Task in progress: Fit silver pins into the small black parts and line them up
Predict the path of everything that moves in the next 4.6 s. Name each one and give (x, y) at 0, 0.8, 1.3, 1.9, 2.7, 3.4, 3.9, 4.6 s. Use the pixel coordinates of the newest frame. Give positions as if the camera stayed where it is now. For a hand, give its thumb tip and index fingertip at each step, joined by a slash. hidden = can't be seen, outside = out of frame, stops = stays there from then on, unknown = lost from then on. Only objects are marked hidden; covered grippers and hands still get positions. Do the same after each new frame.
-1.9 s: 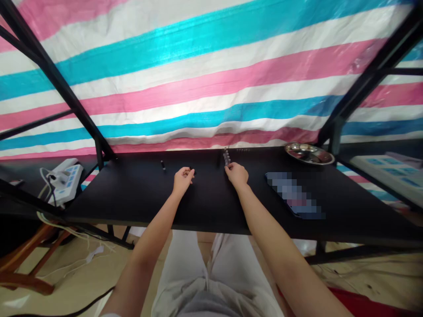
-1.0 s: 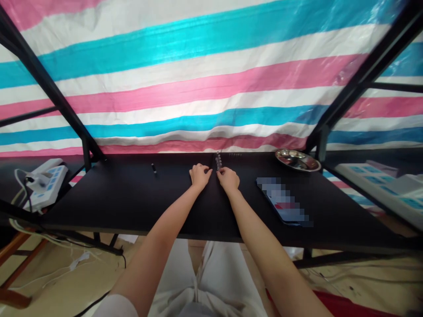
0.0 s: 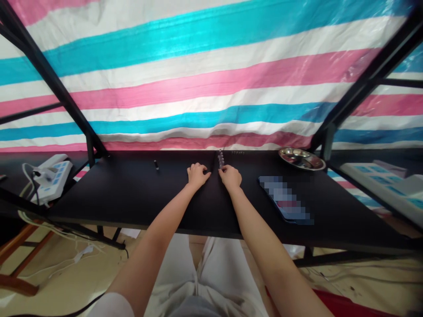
small black part: (156, 165) (156, 165) (171, 166) (193, 169) (197, 170) (196, 171) (194, 171) (192, 170)
silver pin: (157, 169) (165, 171) (170, 172) (199, 171) (203, 171) (202, 171) stops
left hand: (210, 173)/(207, 171) (166, 168)/(146, 164) (167, 164)/(159, 160) (192, 169)/(194, 167) (195, 170)/(196, 171) (193, 167)/(191, 177) (192, 165)/(188, 179) (189, 163)/(186, 177)
right hand: (220, 170)/(221, 170) (220, 172)/(224, 170) (210, 171)/(214, 177) (202, 172)/(202, 176) (204, 171)/(205, 178) (203, 171)/(203, 178) (202, 172)/(201, 177) (202, 174)/(200, 171)

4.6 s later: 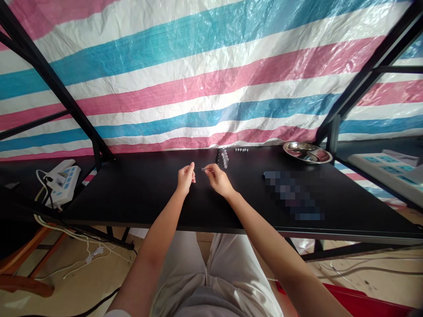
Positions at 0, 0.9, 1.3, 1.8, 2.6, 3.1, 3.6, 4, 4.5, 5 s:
small black part: (198, 169) (198, 165) (191, 163) (216, 167) hidden hidden (211, 164) stops
silver pin: (204, 169) (204, 171) (210, 165) (227, 167) (228, 169) (228, 168) (219, 167) hidden hidden hidden
left hand: (194, 162)/(192, 175) (201, 167)/(201, 166) (195, 164)/(193, 166) (217, 169)/(215, 169) (218, 175)/(218, 162) (216, 173)/(217, 169) (210, 166)/(210, 163) (210, 166)/(213, 159) (213, 170)/(216, 161) (209, 165)/(211, 163)
right hand: (207, 172)/(206, 170) (204, 174)/(203, 172) (214, 171)/(213, 170) (227, 170)/(228, 171) (227, 173)/(230, 169) (226, 172)/(228, 170) (219, 172)/(220, 173) (217, 173)/(217, 173) stops

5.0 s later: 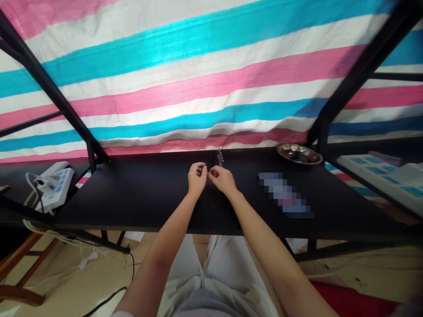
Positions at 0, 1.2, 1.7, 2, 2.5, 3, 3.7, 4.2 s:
small black part: (204, 166) (202, 166) (159, 163) stops
left hand: (204, 167)/(206, 165) (208, 170)/(206, 167) (164, 166)/(162, 167) (162, 171)/(160, 171) (163, 171)/(160, 170) (178, 170)/(178, 159) (212, 171)/(212, 167) (189, 169)/(188, 168)
right hand: (210, 173)/(210, 174) (208, 173)/(206, 172) (209, 173)/(205, 171) (209, 174)/(205, 171) (209, 173)/(207, 171) (227, 168)/(227, 167) (221, 172)/(223, 169) (221, 170)/(222, 169)

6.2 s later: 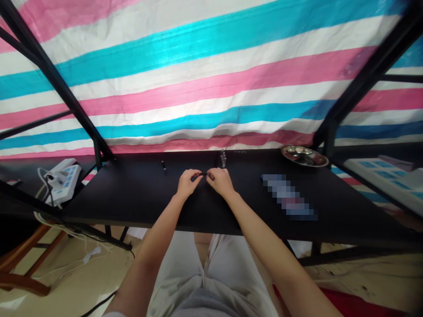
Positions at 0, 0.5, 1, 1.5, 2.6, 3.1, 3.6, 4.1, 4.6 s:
small black part: (199, 174) (198, 175) (200, 175) (191, 165) (169, 164) stops
silver pin: (206, 174) (205, 176) (199, 174) (192, 171) (170, 169) stops
left hand: (201, 177)/(202, 173) (201, 178)/(200, 174) (203, 177)/(204, 174) (192, 166)/(192, 166) (168, 162)/(169, 162) (168, 162)/(169, 162) (188, 159)/(191, 155) (214, 168)/(218, 158) (205, 166)/(206, 165)
right hand: (208, 176)/(208, 176) (208, 177)/(206, 178) (205, 178)/(205, 178) (203, 179)/(202, 178) (205, 178)/(203, 179) (205, 178)/(204, 179) (217, 173)/(216, 170) (222, 173)/(222, 168) (219, 172)/(221, 166)

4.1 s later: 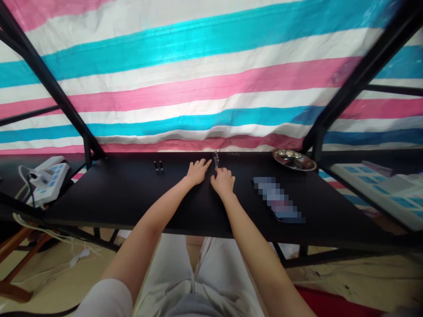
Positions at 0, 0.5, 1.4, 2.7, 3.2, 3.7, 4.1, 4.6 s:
small black part: hidden (196, 167) (178, 169) (190, 173) (175, 161) (165, 164) stops
silver pin: hidden hidden (211, 161) (197, 173) (176, 166) (166, 169) stops
left hand: (206, 170)/(211, 160) (197, 168)/(198, 167) (179, 170)/(179, 169) (190, 175)/(189, 173) (174, 159)/(175, 159) (166, 164)/(165, 162) stops
right hand: (214, 175)/(214, 170) (211, 174)/(213, 168) (208, 172)/(208, 168) (198, 172)/(198, 171) (198, 176)/(196, 173) stops

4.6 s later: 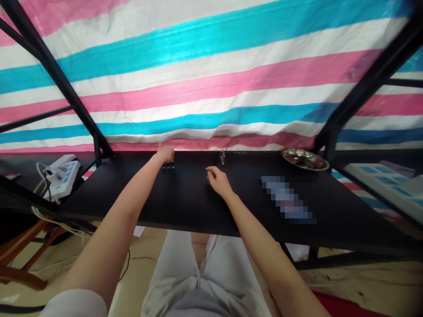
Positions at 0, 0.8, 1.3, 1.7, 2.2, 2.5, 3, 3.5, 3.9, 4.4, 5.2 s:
small black part: hidden hidden hidden hidden (189, 172) (188, 171) (187, 170) (194, 167) (195, 167) (196, 167) (200, 169)
silver pin: hidden hidden hidden hidden (222, 159) (221, 160) (209, 160) (207, 164) (205, 165) stops
left hand: (172, 162)/(172, 161) (196, 158)/(200, 151) (214, 166)/(218, 156) (210, 167)/(210, 167) (194, 172)/(194, 172) (193, 170)/(191, 170) (191, 170)/(190, 169) (191, 169)/(190, 168) (191, 169)/(190, 168) (191, 167)/(191, 167) (197, 170)/(196, 170)
right hand: (209, 173)/(205, 171) (215, 173)/(212, 170) (221, 174)/(220, 169) (218, 173)/(221, 169) (214, 168)/(219, 163) (214, 169)/(218, 164) (210, 170)/(207, 165) (214, 163)/(214, 163) (212, 164)/(212, 165) (211, 164)/(211, 165) (208, 166)/(207, 168)

